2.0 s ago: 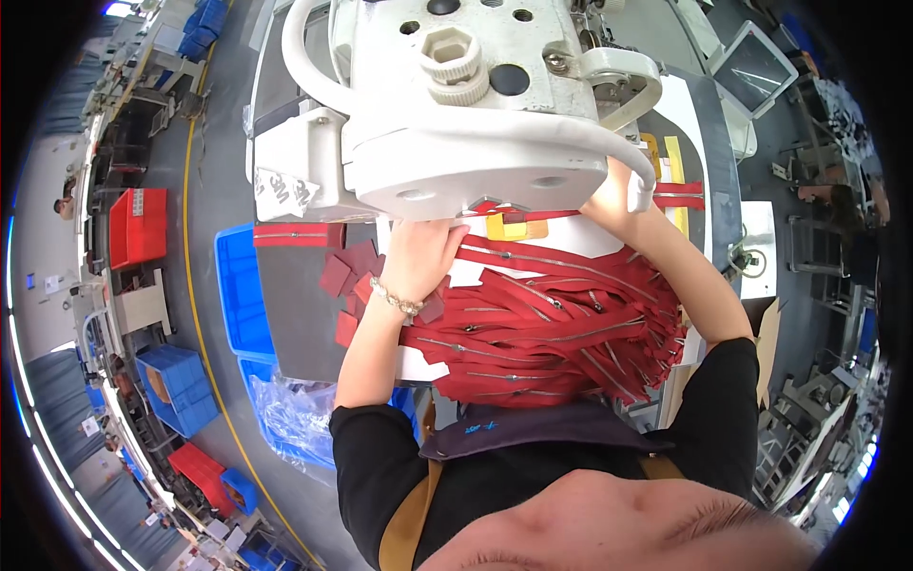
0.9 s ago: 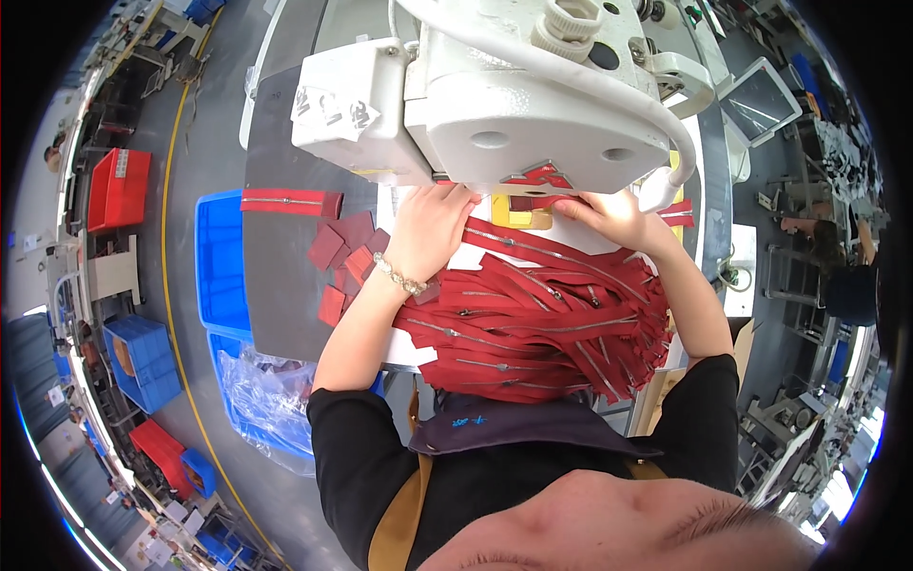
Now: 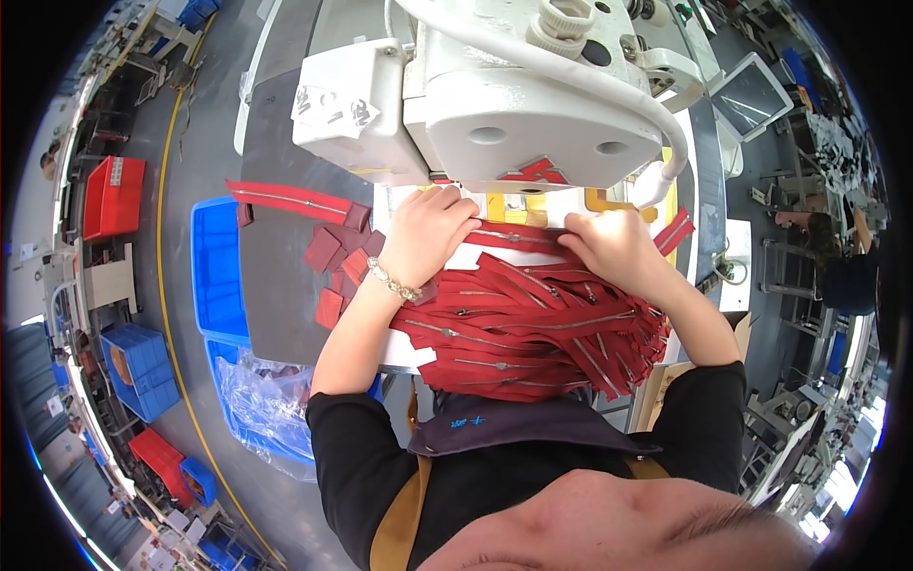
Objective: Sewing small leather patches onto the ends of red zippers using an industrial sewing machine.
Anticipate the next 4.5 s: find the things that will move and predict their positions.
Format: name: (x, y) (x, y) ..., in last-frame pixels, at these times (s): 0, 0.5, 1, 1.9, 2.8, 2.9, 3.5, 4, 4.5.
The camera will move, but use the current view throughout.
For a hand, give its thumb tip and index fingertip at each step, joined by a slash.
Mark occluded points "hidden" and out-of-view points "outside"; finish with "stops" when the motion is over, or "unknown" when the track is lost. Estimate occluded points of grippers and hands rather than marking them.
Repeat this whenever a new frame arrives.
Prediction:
red zipper with leather end patch: (662, 243) (635, 244) (595, 272) (514, 267) stops
red zipper with leather end patch: (298, 201) (305, 193) (289, 194) (281, 192) stops
left hand: (475, 221)/(471, 213) (477, 219)/(473, 219) (464, 274)/(456, 284) (480, 237)/(440, 253) (485, 237)/(451, 259) (486, 233)/(452, 257) (473, 219)/(446, 247) (470, 215)/(459, 240) (485, 236)/(455, 257)
right hand: (565, 246)/(570, 238) (585, 274)/(591, 271) (514, 306)/(521, 320) (490, 256)/(494, 266) (492, 270)/(492, 275) (492, 270)/(492, 273) (493, 268)/(490, 272) (492, 266)/(488, 269) (490, 265)/(496, 272)

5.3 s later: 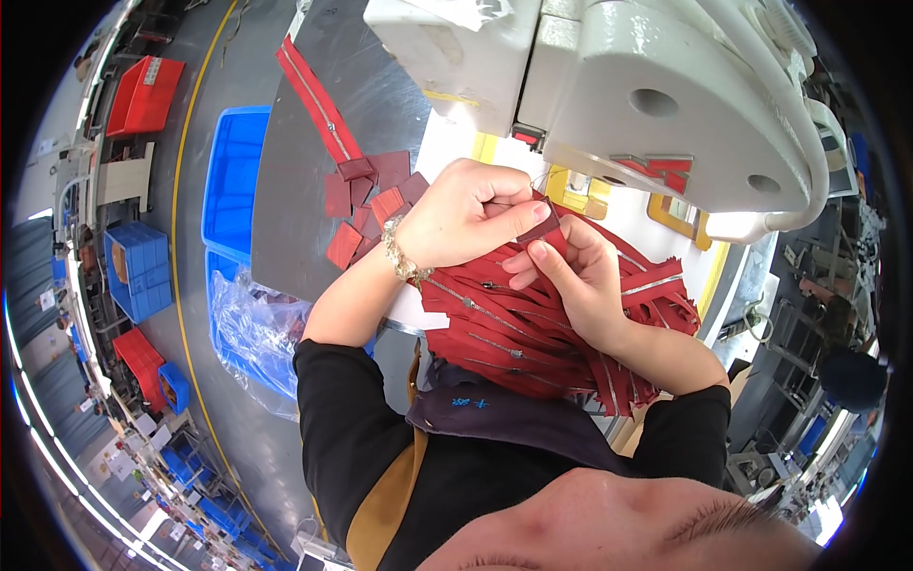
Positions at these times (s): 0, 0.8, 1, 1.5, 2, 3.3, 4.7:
red zipper with leather end patch: (558, 248) (548, 255) (545, 264) (543, 262) (544, 263) (549, 264) (476, 256)
red zipper with leather end patch: (321, 106) (321, 106) (321, 106) (321, 106) (321, 106) (321, 106) (453, 302)
left hand: (540, 212)/(494, 221) (530, 209)/(489, 216) (532, 207)/(488, 217) (525, 204)/(491, 218) (528, 185)/(489, 205) (509, 171)/(507, 201) (441, 107)/(431, 109)
right hand: (536, 245)/(536, 252) (532, 244)/(529, 251) (539, 238)/(533, 249) (533, 243)/(529, 249) (535, 244)/(528, 248) (539, 233)/(534, 244) (489, 355)/(445, 329)

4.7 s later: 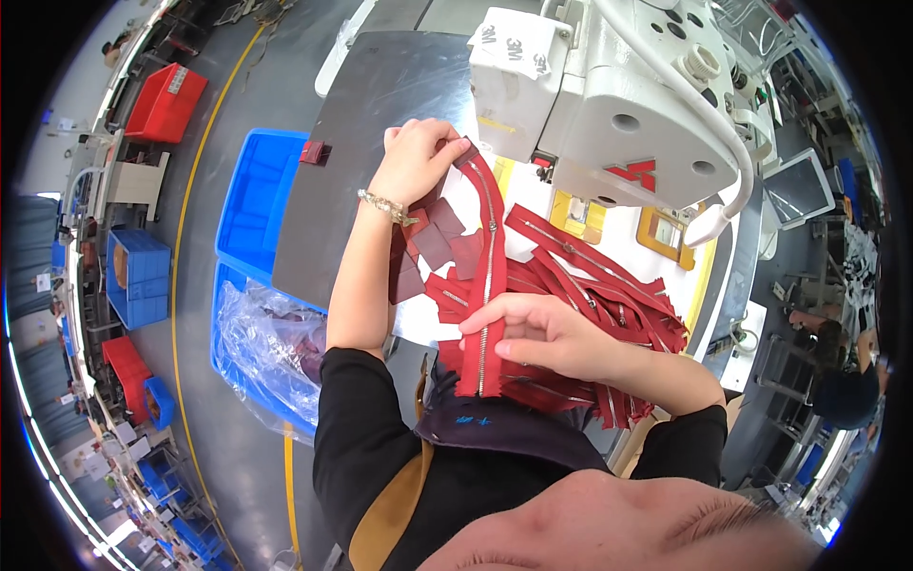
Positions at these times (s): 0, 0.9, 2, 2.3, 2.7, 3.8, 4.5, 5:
red zipper with leather end patch: (489, 271) (424, 274) (363, 244) stops
red zipper with leather end patch: (465, 317) (415, 285) (372, 250) (372, 250) hidden hidden hidden hidden
small maroon leather patch: hidden (368, 214) (360, 209) (329, 183) (570, 320) (585, 248) stops
left hand: (463, 145)/(453, 147) (398, 276)/(424, 271) (356, 220)/(352, 198) (321, 191)/(316, 185) (549, 315)/(560, 308) (576, 263)/(570, 254) (571, 255)/(553, 251) (574, 254)/(557, 250)
right hand: (503, 351)/(465, 327) (512, 418)/(480, 400) (541, 408)/(511, 385) (549, 413)/(520, 391) (584, 335)/(589, 305) (599, 257)/(597, 251) (585, 262)/(590, 256) (589, 259)/(589, 255)

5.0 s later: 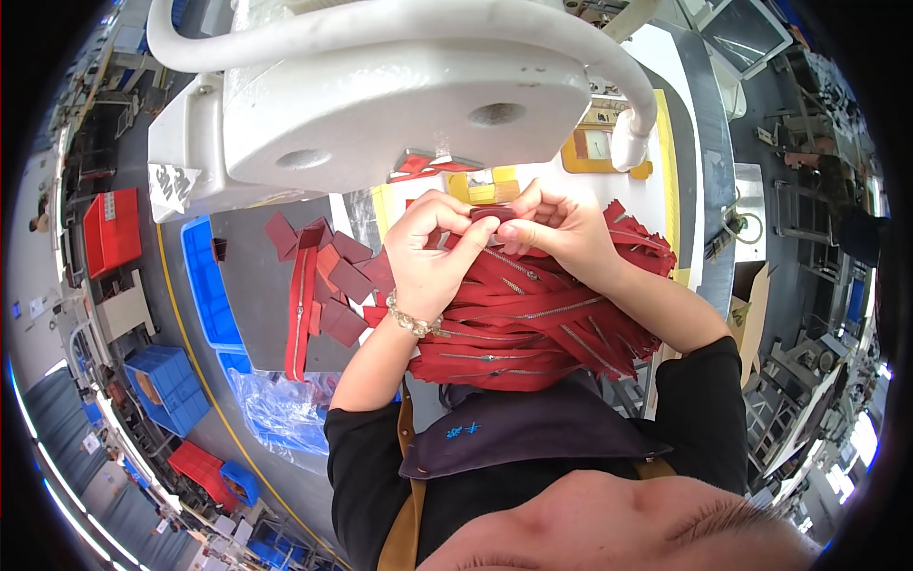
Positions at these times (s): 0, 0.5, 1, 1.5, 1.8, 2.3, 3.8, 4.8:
small maroon leather patch: (492, 216) (490, 222) (496, 217) (495, 216) (494, 216) (503, 239) (497, 258) (495, 234)
left hand: (492, 227)/(468, 233) (487, 226)/(467, 232) (489, 222)/(485, 225) (493, 222)/(476, 238) (493, 223)/(477, 238) (501, 245)/(497, 243) (490, 268)/(464, 271) (502, 254)/(489, 260)
right hand: (508, 229)/(510, 221) (509, 230)/(511, 225) (512, 221)/(513, 219) (513, 220)/(516, 219) (512, 220)/(517, 220) (516, 249)/(526, 238) (506, 265)/(519, 261) (505, 244)/(522, 251)

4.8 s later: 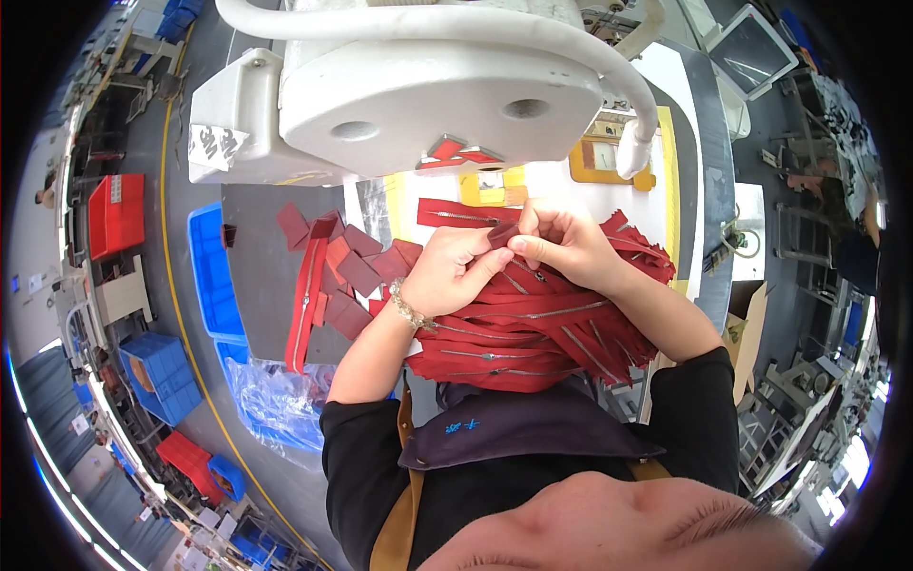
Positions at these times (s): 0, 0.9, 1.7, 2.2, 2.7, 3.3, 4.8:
small maroon leather patch: (504, 236) (502, 237) (501, 233) (495, 231) (491, 177) (490, 176) (499, 174)
left hand: (508, 255)/(496, 261) (498, 245)/(477, 254) (497, 240)/(472, 252) (490, 242)/(464, 246) (477, 217)/(475, 187) (479, 212)/(483, 185) (486, 181)/(477, 185)

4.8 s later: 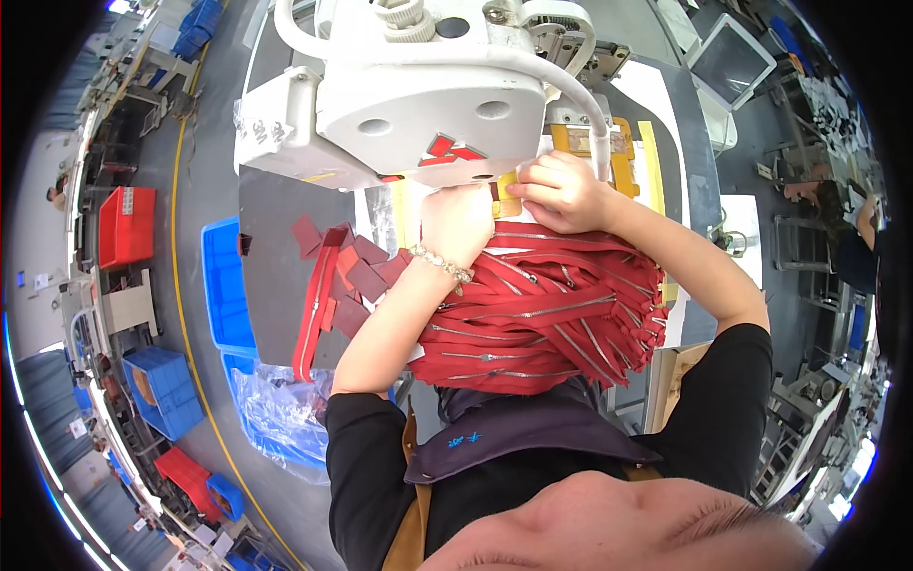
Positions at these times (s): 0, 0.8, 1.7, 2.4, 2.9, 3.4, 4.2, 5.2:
red zipper with metal teeth: (514, 236) (514, 236) (514, 236) (515, 231) (559, 185) (578, 176) (619, 177) (622, 174)
left hand: (485, 197)/(477, 201) (468, 203)/(455, 208) (460, 219)/(445, 223) (454, 247)/(447, 234) (503, 244)/(507, 215) (519, 259)/(514, 208) (490, 251)/(497, 234) (492, 245)/(492, 229)
right hand: (534, 202)/(516, 192) (537, 211)/(503, 198) (536, 197)/(524, 190) (578, 247)/(580, 229) (636, 188)/(635, 174) (632, 193)/(631, 183) (523, 212)/(499, 198) (551, 213)/(524, 193)

